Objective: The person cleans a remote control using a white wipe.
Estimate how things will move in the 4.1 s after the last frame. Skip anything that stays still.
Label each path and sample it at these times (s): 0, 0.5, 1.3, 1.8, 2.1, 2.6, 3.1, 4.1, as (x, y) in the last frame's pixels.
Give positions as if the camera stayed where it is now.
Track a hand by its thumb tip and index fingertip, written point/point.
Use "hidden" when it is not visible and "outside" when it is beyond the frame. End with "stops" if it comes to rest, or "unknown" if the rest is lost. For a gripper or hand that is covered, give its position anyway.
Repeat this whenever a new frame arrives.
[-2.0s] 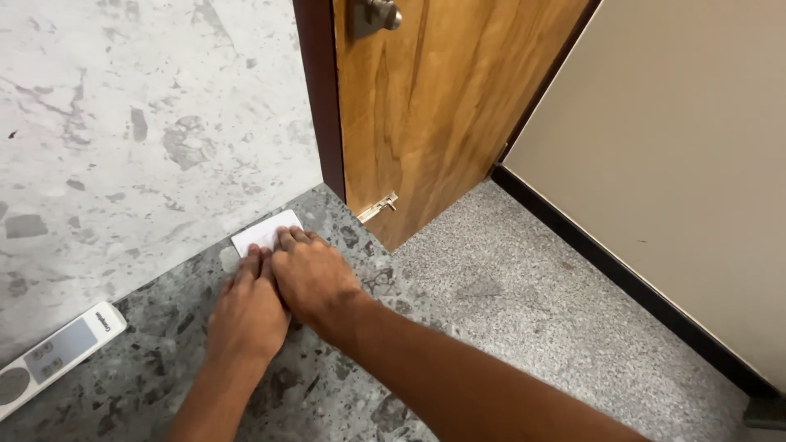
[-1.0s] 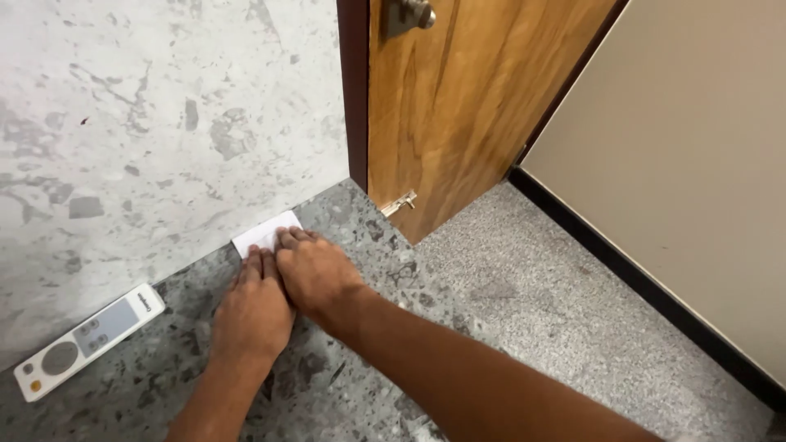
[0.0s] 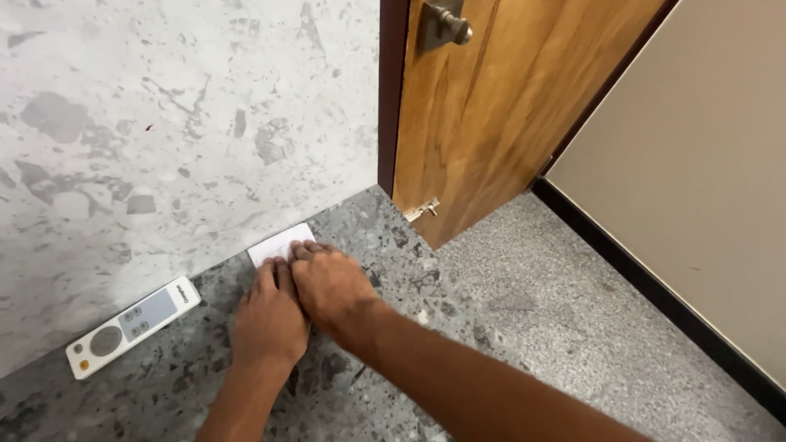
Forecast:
folded white wipe: (282, 247) (277, 249) (261, 250) (259, 260) (259, 259) (261, 255) (255, 260) (256, 268)
left hand: (298, 294)/(280, 258) (299, 301)/(275, 256) (273, 306)/(261, 261) (271, 315)/(258, 270) (269, 312)/(256, 268) (279, 307)/(261, 264) (280, 313)/(252, 271) (279, 318)/(255, 281)
right hand: (302, 279)/(296, 252) (297, 292)/(292, 265) (279, 290)/(274, 264) (277, 297)/(272, 260) (279, 300)/(268, 265) (277, 290)/(272, 261) (280, 298)/(269, 266) (283, 304)/(270, 272)

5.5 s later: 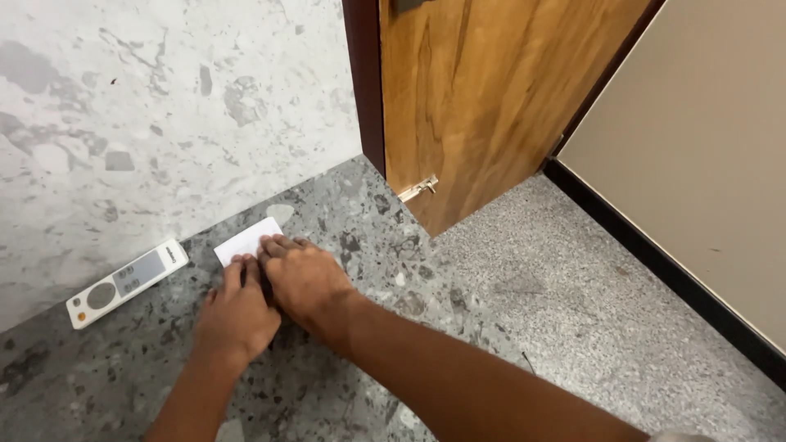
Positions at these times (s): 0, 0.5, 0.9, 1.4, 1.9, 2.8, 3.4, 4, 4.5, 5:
folded white wipe: (249, 243) (265, 258) (285, 245) (297, 247) (309, 238) (333, 241) (337, 239) (361, 242) (384, 249) (394, 248)
left hand: (270, 303)/(248, 255) (293, 315)/(267, 270) (305, 303)/(288, 256) (319, 307)/(296, 257) (334, 298)/(308, 249) (357, 302)/(325, 250) (357, 298)/(332, 250) (385, 298)/(356, 258) (408, 309)/(381, 261) (417, 306)/(389, 263)
right hand: (280, 281)/(264, 247) (293, 311)/(283, 266) (312, 283)/(305, 251) (322, 295)/(307, 251) (339, 276)/(319, 239) (356, 301)/(344, 244) (362, 275)/(349, 239) (388, 282)/(374, 245) (410, 296)/(398, 253) (421, 293)/(410, 252)

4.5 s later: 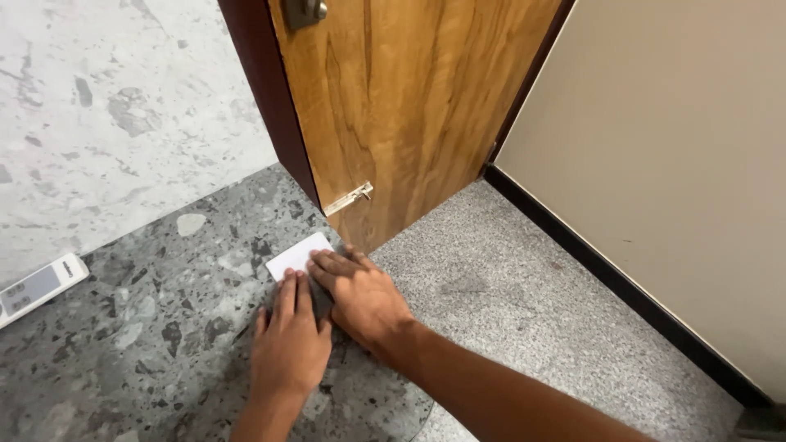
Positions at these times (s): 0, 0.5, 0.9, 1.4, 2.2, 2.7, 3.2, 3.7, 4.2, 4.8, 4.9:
folded white wipe: (300, 258) (310, 256) (317, 248) (328, 245) (323, 274) (332, 280) (339, 282) (339, 283) (346, 295) (354, 306) (362, 312)
left hand: (329, 317)/(301, 271) (338, 313)/(309, 272) (335, 295)/(316, 262) (344, 294)/(325, 257) (328, 336)/(315, 288) (335, 341)/(324, 297) (344, 337)/(333, 298) (348, 338)/(333, 294) (352, 350)/(340, 308) (368, 356)/(349, 319) (374, 364)/(354, 325)
right hand: (325, 303)/(311, 261) (336, 299)/(323, 260) (340, 284)/(330, 253) (349, 287)/(341, 251) (338, 316)/(336, 284) (351, 321)/(348, 292) (357, 336)/(353, 295) (350, 334)/(346, 287) (359, 345)/(359, 303) (375, 355)/(368, 310) (382, 358)/(375, 320)

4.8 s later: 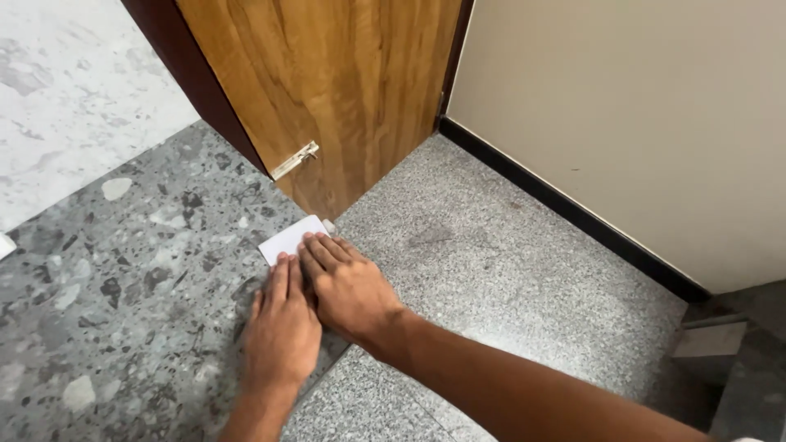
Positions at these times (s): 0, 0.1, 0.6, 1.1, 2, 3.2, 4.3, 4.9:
folded white wipe: (292, 242) (300, 247) (306, 257) (309, 265) (312, 274) (326, 312) (322, 294) (329, 311)
left hand: (312, 290)/(293, 259) (318, 296)/(298, 263) (322, 308)/(301, 271) (318, 310)/(299, 273) (324, 328)/(305, 286) (329, 381)/(317, 321) (333, 351)/(314, 307) (345, 364)/(322, 322)
right hand: (313, 283)/(304, 244) (320, 285)/(312, 252) (326, 298)/(319, 261) (321, 303)/(320, 269) (327, 314)/(321, 284) (344, 361)/(334, 323) (336, 341)/(329, 307) (343, 357)/(338, 325)

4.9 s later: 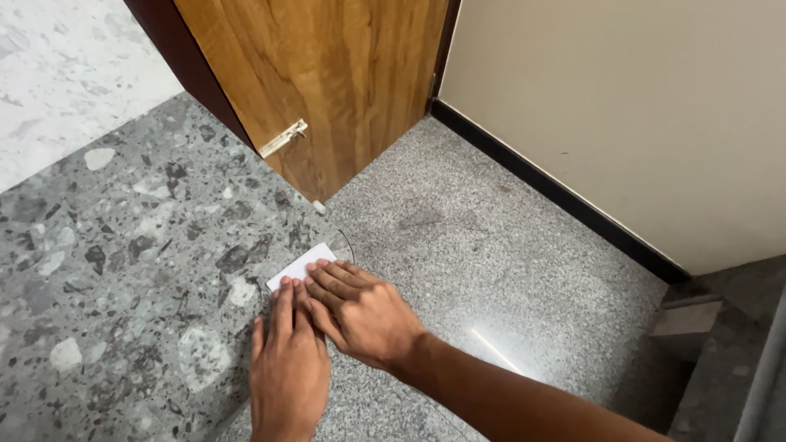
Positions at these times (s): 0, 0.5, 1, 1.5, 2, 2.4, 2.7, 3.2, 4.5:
folded white wipe: (301, 268) (286, 272) (277, 291) (264, 283) (251, 297) (243, 274) (239, 275) (227, 291) (187, 274)
left hand: (319, 321)/(297, 281) (313, 324)/(283, 282) (295, 346)/(269, 309) (282, 341)/(256, 303) (275, 358)/(249, 317) (263, 335)/(237, 294) (261, 329)/(232, 287) (256, 345)/(226, 308) (213, 323)/(192, 291)
right hand: (313, 308)/(309, 279) (290, 316)/(289, 286) (288, 336)/(282, 306) (278, 340)/(268, 293) (264, 350)/(256, 303) (253, 324)/(249, 284) (246, 322)/(242, 285) (231, 338)/(229, 301) (192, 314)/(190, 283)

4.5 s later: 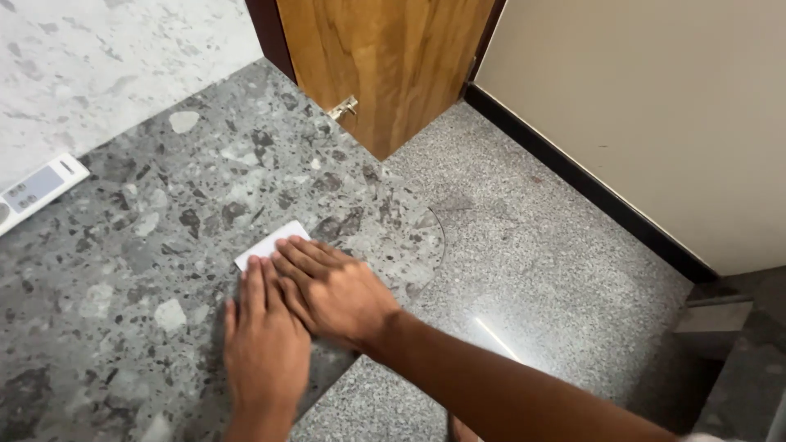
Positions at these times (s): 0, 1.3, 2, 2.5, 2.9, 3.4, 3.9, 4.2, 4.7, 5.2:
folded white wipe: (273, 247) (264, 234) (257, 220) (262, 226) (266, 212) (264, 197) (258, 177) (251, 172) (238, 149) (223, 134)
left hand: (293, 297)/(270, 264) (285, 292)/(257, 251) (275, 274)/(250, 238) (290, 278)/(259, 240) (284, 265)/(260, 226) (281, 244)/(261, 211) (273, 232)/(253, 194) (269, 225)/(246, 190) (260, 207)/(233, 168) (246, 185)/(221, 154)
right hand: (285, 287)/(279, 255) (281, 270)/(273, 241) (272, 256)/(262, 226) (279, 259)/(271, 231) (281, 252)/(270, 223) (275, 228)/(272, 202) (271, 213)/(261, 183) (265, 203)/(257, 177) (255, 183)/(240, 156) (236, 162)/(225, 140)

